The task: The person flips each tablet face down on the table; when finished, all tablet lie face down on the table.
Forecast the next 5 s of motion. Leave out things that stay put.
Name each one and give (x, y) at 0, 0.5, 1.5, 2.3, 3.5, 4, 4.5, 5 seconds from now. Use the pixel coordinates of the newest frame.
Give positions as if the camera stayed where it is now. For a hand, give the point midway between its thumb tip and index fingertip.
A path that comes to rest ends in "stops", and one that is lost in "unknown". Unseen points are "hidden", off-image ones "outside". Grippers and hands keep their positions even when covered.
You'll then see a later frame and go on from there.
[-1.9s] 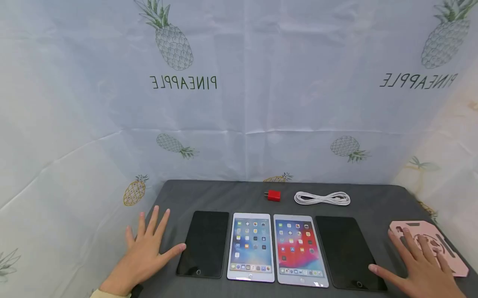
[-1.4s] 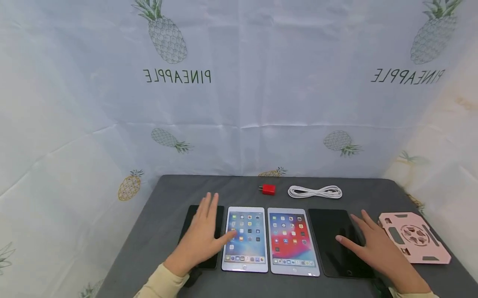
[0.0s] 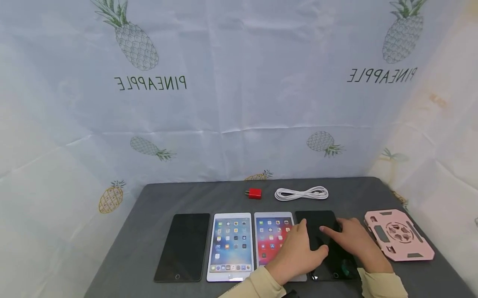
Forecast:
black tablet with space gray back: (326, 244) (326, 244) (327, 244) (325, 243) (321, 241) (318, 240) (316, 239) (313, 239)
left hand: (319, 235) (318, 235) (319, 237) (314, 232) (308, 221) (306, 219) (301, 218) (302, 216)
right hand: (332, 227) (333, 227) (332, 228) (329, 227) (319, 227) (315, 224) (313, 226) (311, 225)

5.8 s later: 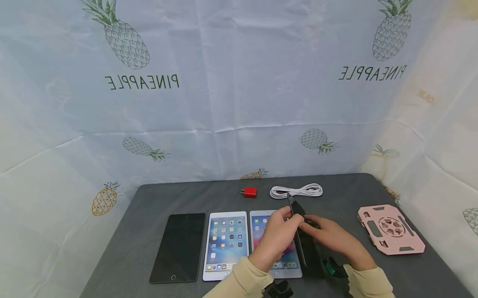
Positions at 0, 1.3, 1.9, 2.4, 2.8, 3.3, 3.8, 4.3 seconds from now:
black tablet with space gray back: (305, 235) (308, 236) (316, 236) (324, 237) (326, 238) (325, 238) (324, 241) (323, 243)
left hand: (304, 214) (305, 211) (313, 222) (312, 226) (310, 226) (311, 225) (316, 231) (320, 238)
right hand: (303, 223) (307, 219) (314, 220) (330, 220) (338, 223) (342, 227) (342, 234) (342, 237)

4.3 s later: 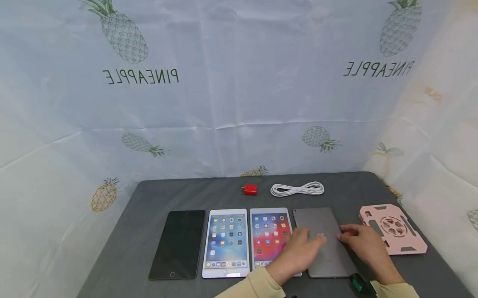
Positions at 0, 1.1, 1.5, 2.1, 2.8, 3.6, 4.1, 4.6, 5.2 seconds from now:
white and gold tablet with red wallpaper: (274, 242) (274, 242) (274, 242) (274, 242) (274, 242) (272, 241) (272, 239) (270, 237) (266, 235)
left hand: (321, 237) (320, 235) (276, 226) (258, 226) (262, 229) (261, 229) (259, 226) (255, 221) (252, 219)
right hand: (344, 236) (340, 232) (305, 219) (283, 229) (280, 231) (279, 231) (276, 230) (271, 228) (267, 228)

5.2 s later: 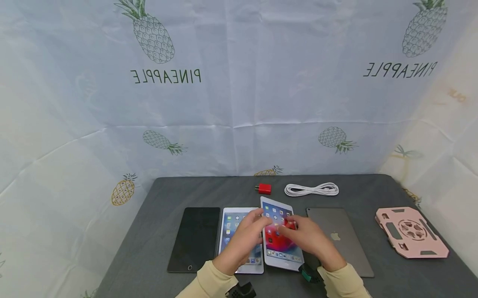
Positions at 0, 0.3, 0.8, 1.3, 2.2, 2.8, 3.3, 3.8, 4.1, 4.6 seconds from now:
white and gold tablet with red wallpaper: (281, 233) (280, 233) (280, 232) (279, 232) (280, 232) (283, 232) (285, 231) (288, 231) (289, 232) (292, 233)
left hand: (269, 216) (267, 215) (266, 213) (265, 211) (268, 211) (272, 212) (278, 219) (279, 223) (278, 225) (272, 225)
right hand: (283, 226) (279, 226) (276, 223) (275, 221) (274, 220) (276, 218) (279, 217) (286, 215) (294, 215) (305, 218)

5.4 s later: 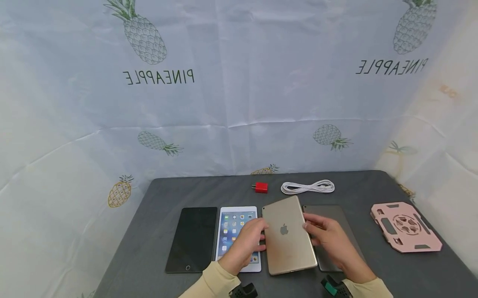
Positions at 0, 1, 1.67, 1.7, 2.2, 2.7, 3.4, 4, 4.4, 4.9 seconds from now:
left hand: (267, 224) (269, 223) (274, 225) (274, 225) (276, 226) (271, 226) (227, 227) (230, 228) (227, 225) (225, 225)
right hand: (304, 222) (303, 231) (301, 234) (301, 234) (302, 234) (296, 224) (245, 230) stops

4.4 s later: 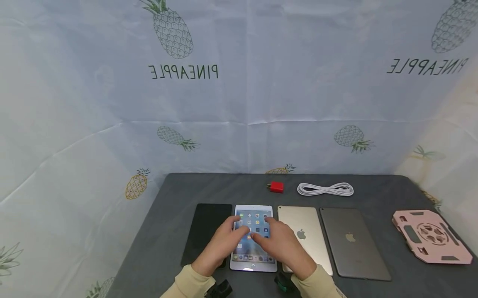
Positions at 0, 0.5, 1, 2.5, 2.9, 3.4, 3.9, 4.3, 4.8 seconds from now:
white tablet with blue wallpaper: (254, 238) (254, 237) (254, 236) (253, 232) (252, 233) (254, 231) (255, 231) (258, 230) (261, 229)
left hand: (244, 224) (243, 223) (241, 221) (236, 214) (236, 214) (238, 212) (242, 212) (246, 210) (251, 208)
right hand: (259, 230) (259, 230) (259, 230) (256, 230) (255, 230) (253, 227) (254, 223) (256, 221) (258, 219)

